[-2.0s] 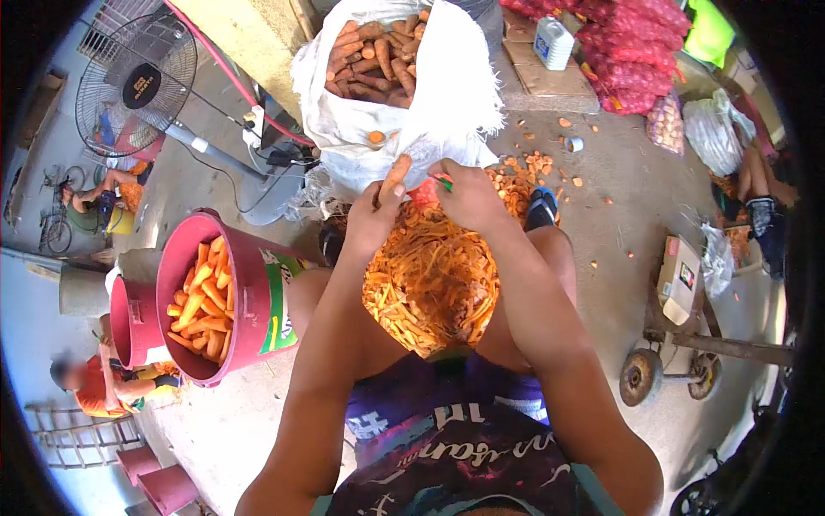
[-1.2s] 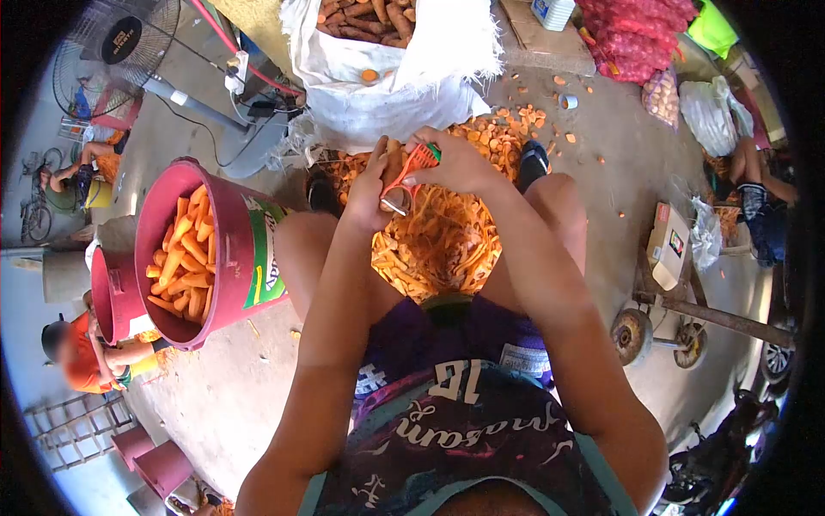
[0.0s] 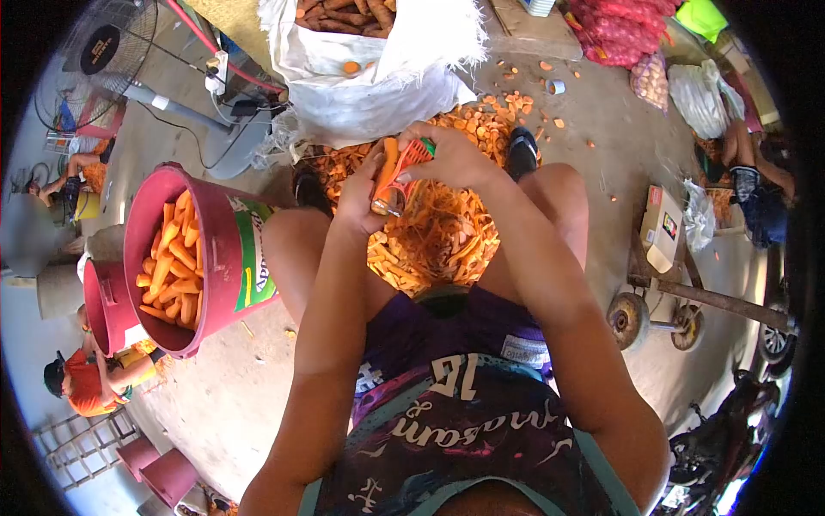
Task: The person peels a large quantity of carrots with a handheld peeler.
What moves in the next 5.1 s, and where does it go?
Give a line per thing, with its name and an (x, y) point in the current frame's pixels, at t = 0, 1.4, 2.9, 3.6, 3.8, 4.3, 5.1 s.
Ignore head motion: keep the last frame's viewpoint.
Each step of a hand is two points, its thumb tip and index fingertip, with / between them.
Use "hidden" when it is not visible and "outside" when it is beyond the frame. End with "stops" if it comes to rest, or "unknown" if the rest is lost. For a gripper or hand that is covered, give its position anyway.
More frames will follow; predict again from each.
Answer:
orange-red Y-shaped peeler: (405, 168) (404, 159) (426, 125) (422, 126) (397, 175) (421, 130) (427, 126)
small green-handled knife: (427, 146) (423, 139) (456, 111) (455, 111) (419, 154) (447, 114) (455, 113)
left hand: (378, 149)/(395, 140) (372, 154)/(391, 153) (376, 160)/(395, 164) (369, 157)/(388, 164) (367, 150)/(388, 154) (375, 158)/(394, 163) (378, 158)/(396, 167)
right hand: (403, 178)/(405, 150) (401, 165)/(403, 136) (425, 133)/(437, 108) (427, 130)/(439, 113) (400, 186)/(400, 152) (422, 136)/(438, 109) (426, 130)/(442, 108)

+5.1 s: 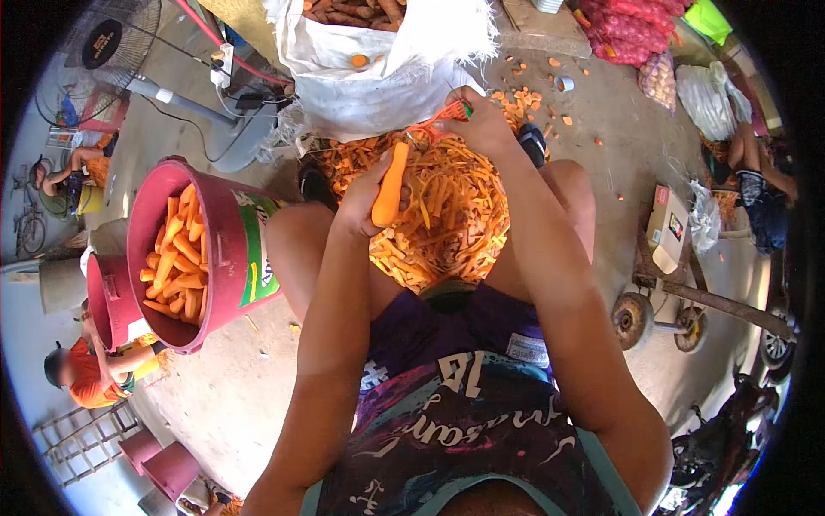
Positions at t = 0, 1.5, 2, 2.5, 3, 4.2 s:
orange-red Y-shaped peeler: (438, 121) (417, 177) (413, 151) (416, 99) (431, 72) (409, 167)
small green-handled knife: (467, 108) (420, 149) (439, 123) (436, 83) (445, 64) (408, 140)
tapered carrot: (391, 186) (400, 162) (165, 215) hidden hidden hidden
left hand: (388, 153)/(406, 163) (406, 159)/(402, 163) (151, 235)/(160, 191) outside/(333, 1) (399, 7)/(377, 13) (389, 145)/(383, 152)
right hand: (436, 126)/(453, 104) (426, 161)/(421, 149) (430, 131)/(427, 127) (437, 85)/(431, 81) (453, 63)/(445, 59) (422, 150)/(418, 145)

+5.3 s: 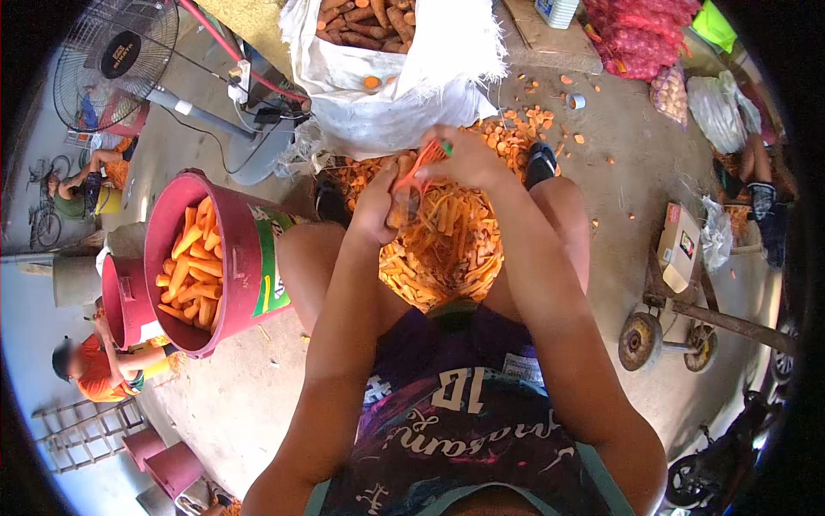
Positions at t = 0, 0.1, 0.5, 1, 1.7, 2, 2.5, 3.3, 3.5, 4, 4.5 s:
orange-red Y-shaped peeler: (420, 168) (433, 146) (414, 175) (436, 139) (410, 191) (441, 138) (423, 169) (415, 178) (443, 138) (406, 191) (410, 182)
small green-handled knife: (446, 148) (457, 131) (438, 158) (458, 129) (433, 170) (467, 129) (450, 150) (439, 161) (468, 130) (431, 171) (437, 166)
short slim carrot: (402, 191) (402, 205) (384, 197) (394, 204) (391, 194) (397, 203) (392, 198) (396, 198) (399, 205) (389, 195) (386, 197)
left hand: (394, 166)/(413, 162) (395, 168)/(412, 165) (374, 170)/(393, 170) (388, 171)/(408, 177) (382, 168)/(400, 164) (391, 171)/(410, 175) (383, 172)/(401, 172) (386, 171)/(404, 163) (396, 176)/(414, 171) (382, 170)/(399, 163) (375, 174)/(396, 176)
right hand: (422, 181)/(422, 147) (432, 159)/(438, 132) (417, 184)/(421, 155) (430, 152)/(442, 131) (413, 197)/(415, 162) (436, 147)/(448, 124) (425, 175)/(432, 151) (414, 187)/(415, 161) (438, 146)/(448, 123) (410, 196)/(411, 170) (411, 184)/(415, 154)

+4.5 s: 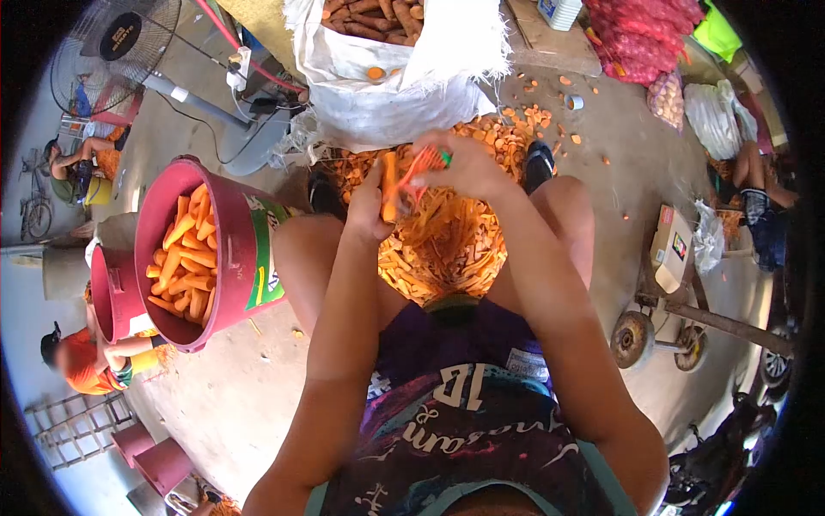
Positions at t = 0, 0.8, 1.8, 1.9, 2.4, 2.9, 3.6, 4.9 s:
orange-red Y-shaped peeler: (416, 172) (427, 159) (414, 187) (419, 175) (445, 158) (417, 177) (461, 152) (467, 86)
small green-handled knife: (445, 157) (454, 147) (439, 170) (443, 159) (464, 144) (429, 165) (486, 130) (477, 82)
short slim carrot: (389, 187) (399, 195) (389, 190) (396, 196) (377, 174) (403, 163) (357, 152) hidden
left hand: (380, 163)/(401, 166) (393, 162)/(414, 165) (379, 159)/(400, 162) (386, 161)/(409, 168) (345, 145)/(382, 147) (404, 162)/(410, 167) (364, 132)/(369, 144) (405, 16)/outside
right hand: (418, 174)/(422, 144) (428, 169)/(432, 138) (418, 198)/(418, 167) (423, 186)/(423, 157) (454, 156)/(460, 137) (427, 166)/(428, 154) (480, 139)/(483, 131) (487, 82)/(475, 78)

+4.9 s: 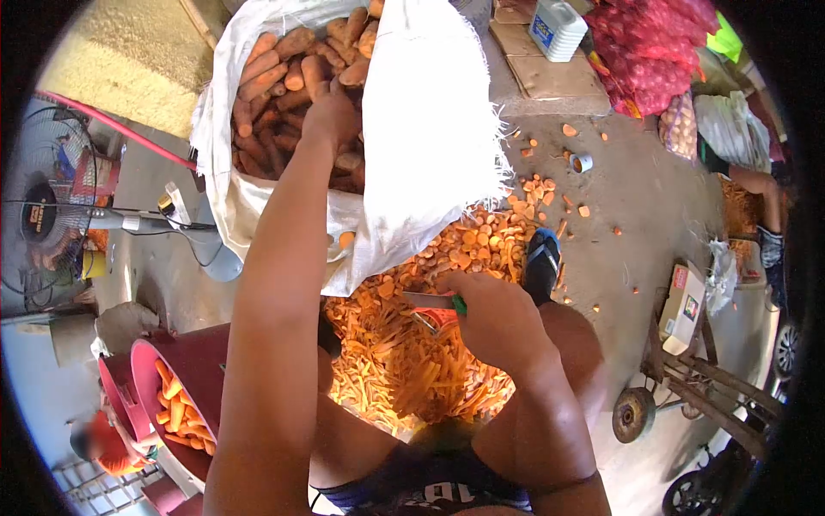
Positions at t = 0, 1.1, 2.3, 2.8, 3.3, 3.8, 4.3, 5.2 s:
orange-red Y-shaped peeler: (438, 317) (389, 428) (381, 442) (407, 376) (391, 418) (426, 368) (412, 394) (406, 398)
small green-handled knife: (454, 303) (409, 413) (403, 427) (438, 365) (415, 408) (461, 363) (449, 386) (439, 393)
large thick carrot: (316, 77) (296, 420) (357, 430) (370, 444) (353, 422) (361, 457) (367, 454) (353, 442)
left hand: (350, 115)/(343, 78) (310, 424)/(313, 406) (342, 424)/(353, 394) (358, 433)/(374, 412) (339, 412)/(357, 392) (344, 448)/(365, 424) (354, 443)/(376, 424) (338, 428)/(362, 414)
right hand: (468, 306)/(451, 291) (409, 423)/(404, 402) (383, 454)/(380, 412) (401, 394)/(412, 359) (390, 432)/(398, 391) (415, 387)/(434, 357) (410, 404)/(416, 383) (399, 413)/(414, 380)

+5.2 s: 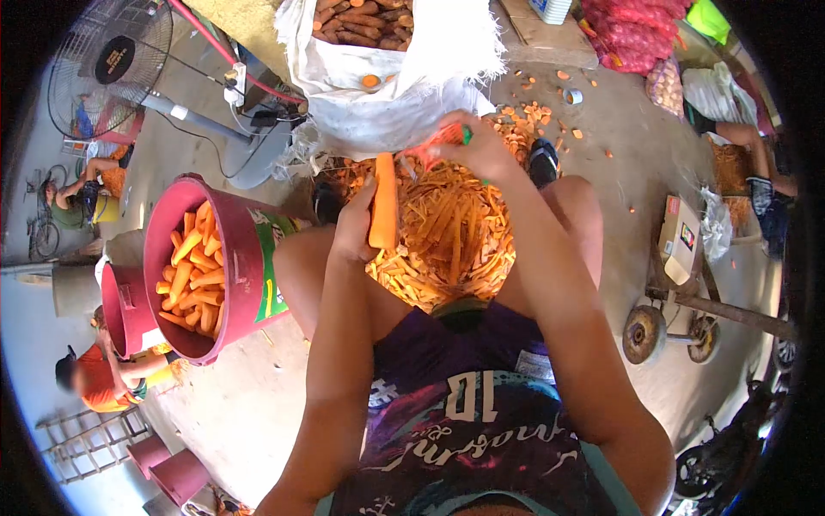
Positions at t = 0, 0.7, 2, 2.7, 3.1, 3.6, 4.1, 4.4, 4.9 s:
orange-red Y-shaped peeler: (438, 142) (413, 191) (414, 193) (415, 191) (454, 132) (432, 167) (415, 203) (427, 164) (470, 81)
small green-handled knife: (465, 133) (435, 173) (434, 176) (438, 173) (481, 124) (455, 152) (438, 176) (459, 142) (513, 68)
large thick carrot: (384, 203) (381, 199) (385, 200) (385, 197) (400, 216) (400, 210) (389, 206) (420, 188) (476, 156)
left hand: (375, 178)/(395, 177) (371, 173)/(394, 174) (375, 175)/(399, 181) (372, 167)/(395, 171) (391, 184)/(411, 193) (388, 177)/(410, 184) (379, 176)/(404, 178) (386, 175)/(405, 174) (381, 160)/(387, 160)
right hand: (433, 150)/(444, 130) (414, 196)/(414, 165) (414, 205)/(410, 178) (419, 195)/(418, 168) (449, 143)/(458, 125) (434, 174)/(436, 151) (420, 200)/(415, 176) (431, 164)/(431, 145) (485, 80)/(485, 69)

